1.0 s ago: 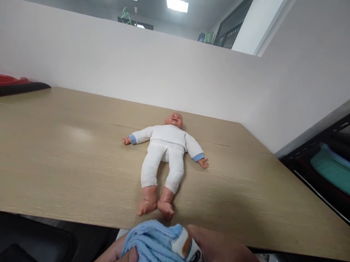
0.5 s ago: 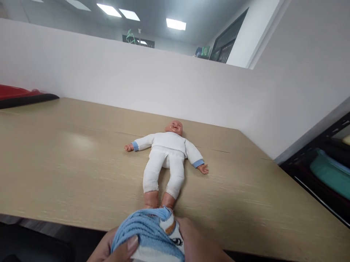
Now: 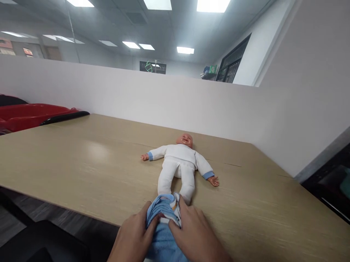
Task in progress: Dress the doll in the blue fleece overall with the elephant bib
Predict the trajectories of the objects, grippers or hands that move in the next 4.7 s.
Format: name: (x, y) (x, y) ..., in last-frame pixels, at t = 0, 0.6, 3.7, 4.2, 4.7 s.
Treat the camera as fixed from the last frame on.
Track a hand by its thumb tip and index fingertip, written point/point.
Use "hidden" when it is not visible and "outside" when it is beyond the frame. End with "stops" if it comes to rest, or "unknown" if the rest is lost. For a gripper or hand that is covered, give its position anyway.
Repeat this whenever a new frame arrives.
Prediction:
blue fleece overall with elephant bib: (164, 229) (165, 228) (186, 226) (189, 217) (198, 208)
right hand: (176, 220)/(172, 202) (175, 219)/(169, 193) unknown

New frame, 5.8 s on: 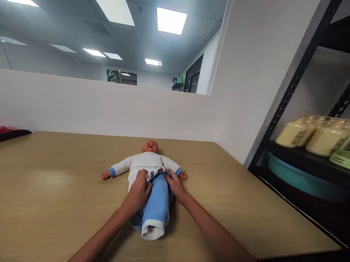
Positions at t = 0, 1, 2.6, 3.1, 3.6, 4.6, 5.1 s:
blue fleece overall with elephant bib: (156, 200) (150, 192) (151, 182) (150, 176) (150, 172) (143, 169) (141, 173)
baby doll in white clothes: (149, 175) (148, 170) (151, 163) (151, 163) (148, 160) (145, 161) (143, 162)
left hand: (149, 183)/(150, 178) (140, 185)/(139, 182) (133, 168)/(137, 174) (140, 155)/(137, 161) (138, 157)/(138, 159) (125, 148)/(124, 151) unknown

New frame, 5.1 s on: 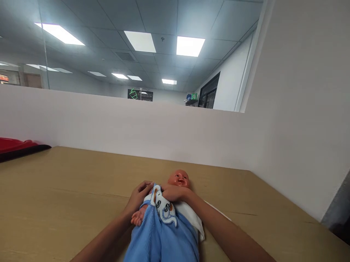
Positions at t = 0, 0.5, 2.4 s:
blue fleece overall with elephant bib: (164, 233) (166, 236) (157, 241)
baby doll in white clothes: (168, 215) (170, 218) (166, 223)
right hand: (150, 199)/(147, 198) (158, 193)/(157, 193) (168, 188)/(171, 189)

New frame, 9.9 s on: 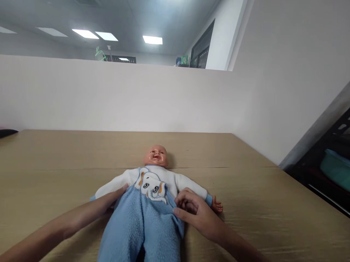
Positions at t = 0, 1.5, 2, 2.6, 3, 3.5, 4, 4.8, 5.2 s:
blue fleece overall with elephant bib: (146, 218) (156, 219) (158, 217) (156, 218) (154, 218) (152, 219) (154, 219) (155, 215) (152, 215)
left hand: (130, 187)/(131, 197) (192, 194)/(192, 194) (190, 190)/(189, 189) (192, 184)/(190, 183) (194, 186)/(192, 182) (190, 183)/(186, 176) (180, 178)/(176, 179) (173, 164)/(169, 166) (164, 163)/(164, 163)
right hand: (173, 211)/(176, 207) (210, 198)/(209, 186) (188, 182)/(188, 178) (201, 195)/(198, 192) (193, 205)/(187, 194) (181, 210)/(180, 196) (188, 184)/(191, 187) (178, 167)/(179, 166) unknown

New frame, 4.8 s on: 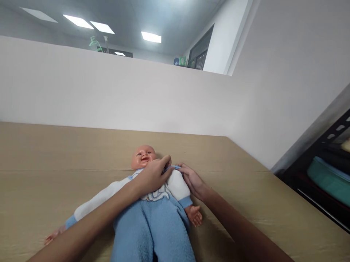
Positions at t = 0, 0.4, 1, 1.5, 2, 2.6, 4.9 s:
blue fleece overall with elephant bib: (151, 224) (149, 225) (143, 222) (147, 222) (161, 239) (163, 224) (155, 213)
baby doll in white clothes: (149, 204) (149, 203) (143, 202) (147, 201) (151, 204) (157, 202) (157, 193)
left hand: (172, 168)/(168, 170) (162, 167)/(162, 167) (152, 167)/(153, 166) (166, 171)/(164, 167) (184, 208)/(182, 209) (181, 184)/(186, 163) (163, 167)/(156, 151)

